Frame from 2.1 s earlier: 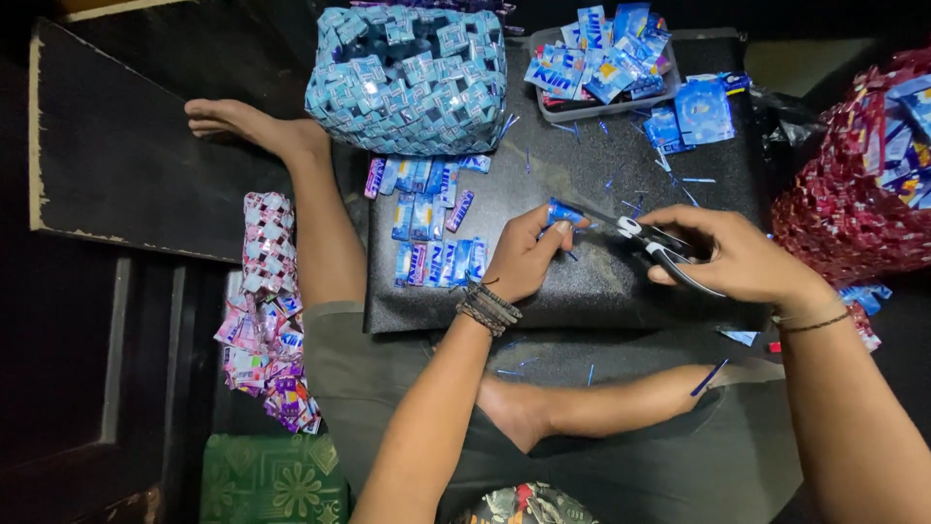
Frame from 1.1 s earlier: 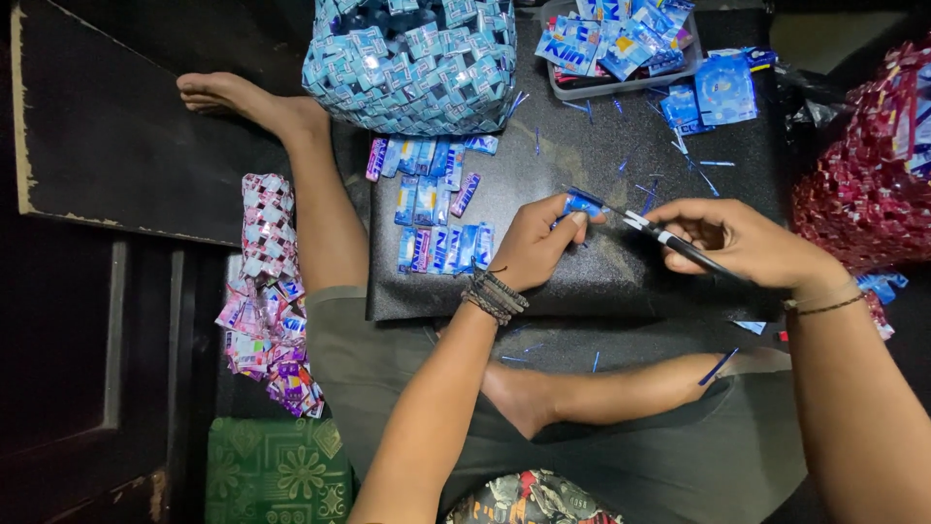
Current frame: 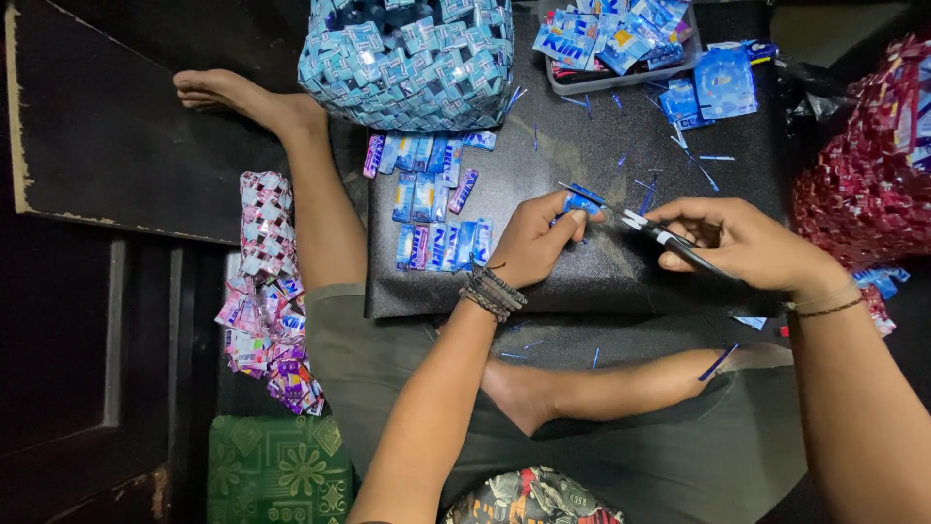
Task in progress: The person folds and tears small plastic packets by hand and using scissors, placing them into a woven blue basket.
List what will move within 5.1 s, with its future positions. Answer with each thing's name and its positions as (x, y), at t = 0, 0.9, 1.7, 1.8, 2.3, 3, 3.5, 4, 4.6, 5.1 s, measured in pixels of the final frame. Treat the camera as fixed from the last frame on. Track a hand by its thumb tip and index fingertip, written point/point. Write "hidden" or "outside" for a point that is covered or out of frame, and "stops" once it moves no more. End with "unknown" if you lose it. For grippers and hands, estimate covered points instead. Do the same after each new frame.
scissors with black and white handles: (650, 229) (649, 196) (653, 185) (653, 185) (653, 185) (653, 185) (653, 185) (653, 185) (653, 185) (662, 195)
small blue plastic packet: (582, 202) (618, 197) (494, 180) (473, 192) (564, 223) (577, 236) (580, 236) (586, 234) (532, 261) (535, 209)
left hand: (581, 215)/(598, 219) (631, 225)/(646, 179) (391, 204)/(494, 121) (370, 218)/(472, 137) (487, 209)/(587, 187) (550, 249)/(606, 227) (584, 249)/(598, 198) (595, 273)/(608, 231) (532, 252)/(553, 234) (553, 217)/(552, 201)
right hand: (665, 268)/(644, 232) (661, 246)/(684, 181) (600, 280)/(597, 276) (666, 231)/(669, 240) (617, 245)/(617, 214) (595, 253)/(602, 223) (600, 251)/(599, 226) (612, 231)/(606, 238) (620, 231)/(594, 215) (647, 247)/(681, 185)

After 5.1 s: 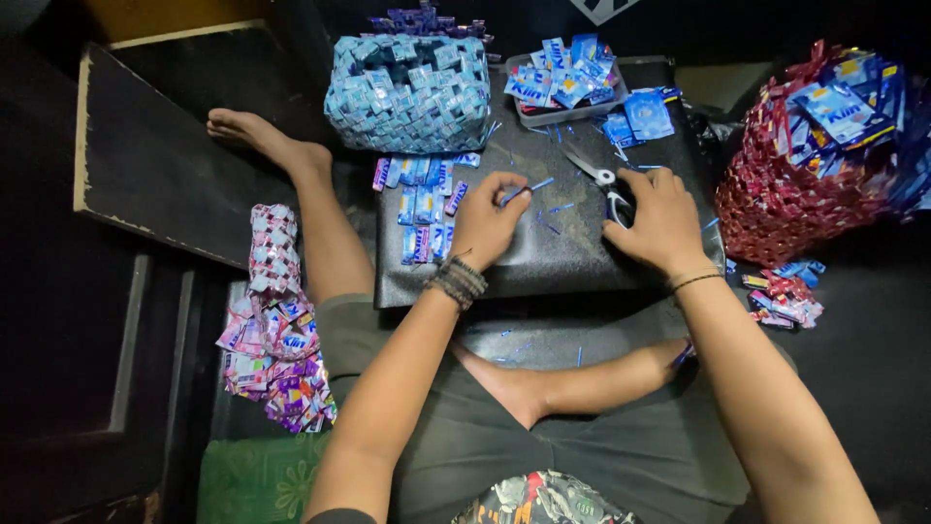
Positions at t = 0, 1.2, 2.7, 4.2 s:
scissors with black and white handles: (611, 186) (636, 173) stops
small blue plastic packet: (509, 194) (545, 175) (588, 204) (554, 200)
left hand: (524, 198)/(522, 187) (545, 141)/(557, 152) (541, 169)/(534, 137) (537, 192)/(542, 188)
right hand: (605, 227)/(624, 176) (566, 161)/(565, 142) (605, 202)/(607, 193) (563, 192)/(557, 186)

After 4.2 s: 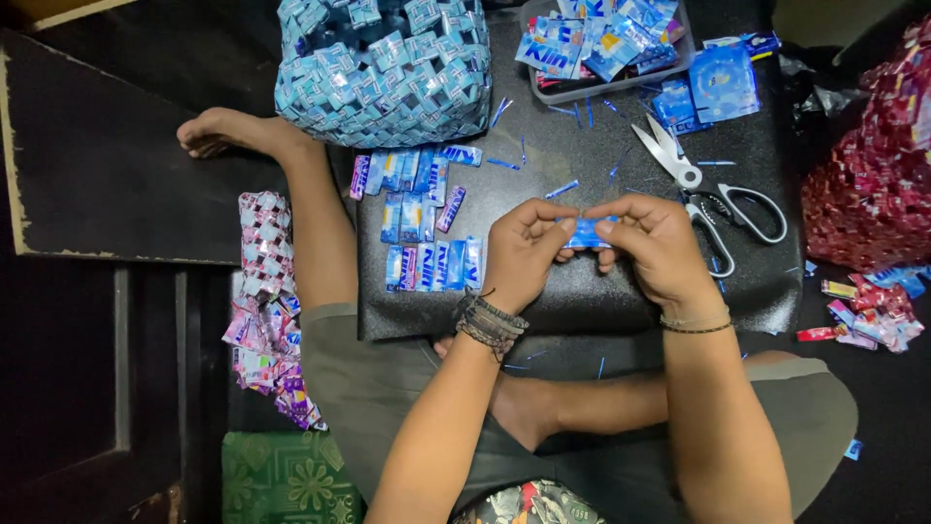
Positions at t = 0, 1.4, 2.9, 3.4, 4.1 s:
left hand: (566, 222)/(572, 214) (571, 229)/(577, 219) (571, 224)/(577, 227) (568, 219)/(574, 233) (580, 229)/(581, 223)
right hand: (600, 225)/(592, 211) (628, 214)/(603, 205) (604, 213)/(599, 225) stops

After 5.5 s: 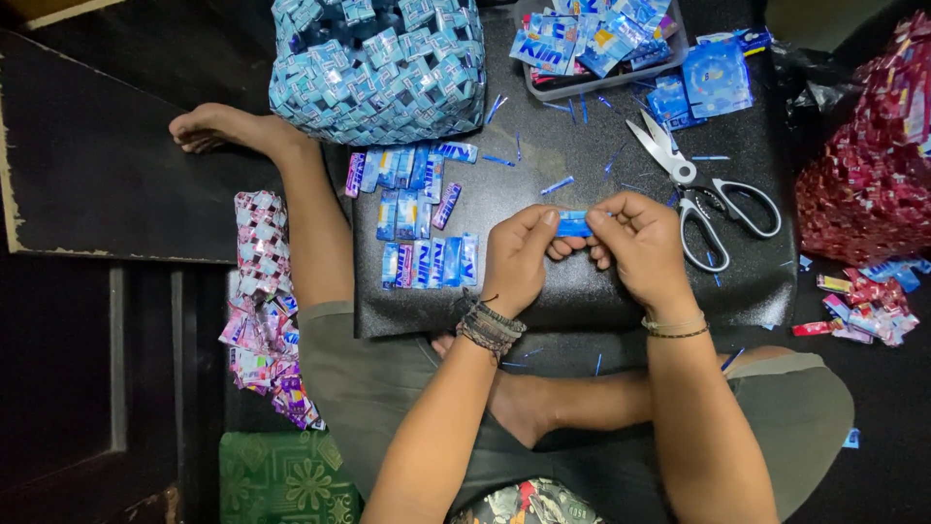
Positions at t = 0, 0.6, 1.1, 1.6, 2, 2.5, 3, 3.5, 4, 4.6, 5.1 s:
left hand: (550, 214)/(571, 220) (573, 222)/(575, 225) (567, 219)/(572, 221) (568, 224)/(575, 220) (559, 216)/(574, 214) (555, 214)/(572, 212) (558, 214)/(573, 211) (569, 219)/(578, 217) (565, 213)/(573, 231) (583, 224)/(576, 227) (572, 221)/(574, 218)

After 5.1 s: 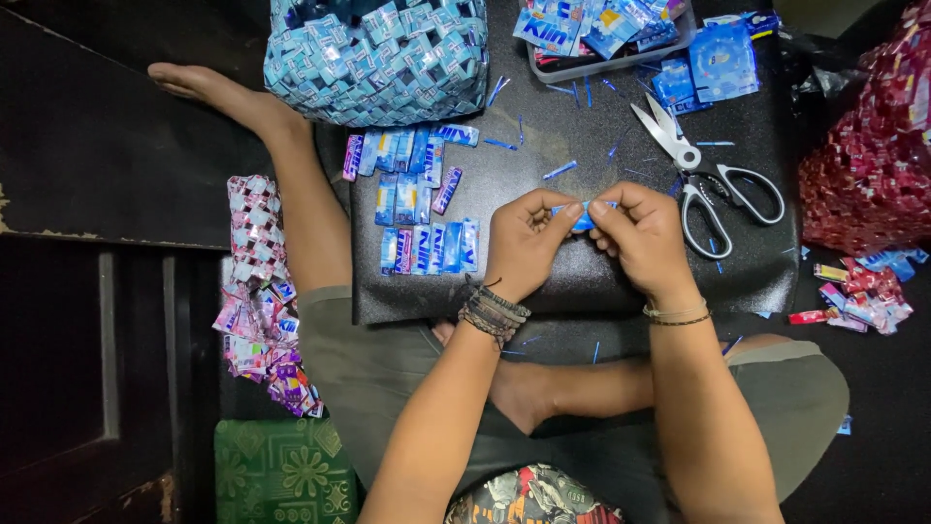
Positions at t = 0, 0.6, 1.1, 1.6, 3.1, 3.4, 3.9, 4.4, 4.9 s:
left hand: (574, 209)/(576, 206) (570, 208)/(576, 205) (566, 205)/(572, 204) (558, 201)/(570, 203) (567, 203)/(576, 203) (576, 210)/(580, 208) (565, 205)/(574, 206) (565, 207)/(578, 207) (554, 205)/(574, 204)
right hand: (595, 204)/(593, 216) (592, 205)/(590, 215) (595, 201)/(594, 213) (604, 197)/(600, 213) (605, 203)/(606, 209) (596, 207)/(600, 212) (616, 194)/(607, 204) (593, 204)/(594, 218) (602, 200)/(598, 215)

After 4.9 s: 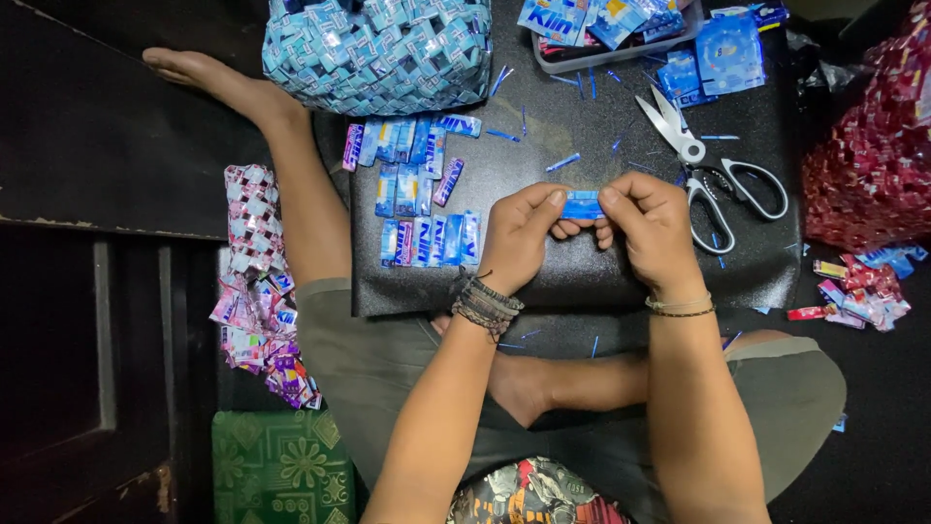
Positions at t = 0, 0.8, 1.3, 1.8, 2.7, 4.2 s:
left hand: (557, 195)/(577, 194) (569, 201)/(584, 206) (559, 197)/(578, 202) (556, 192)/(572, 199) (556, 199)/(566, 200) (586, 211)/(586, 199)

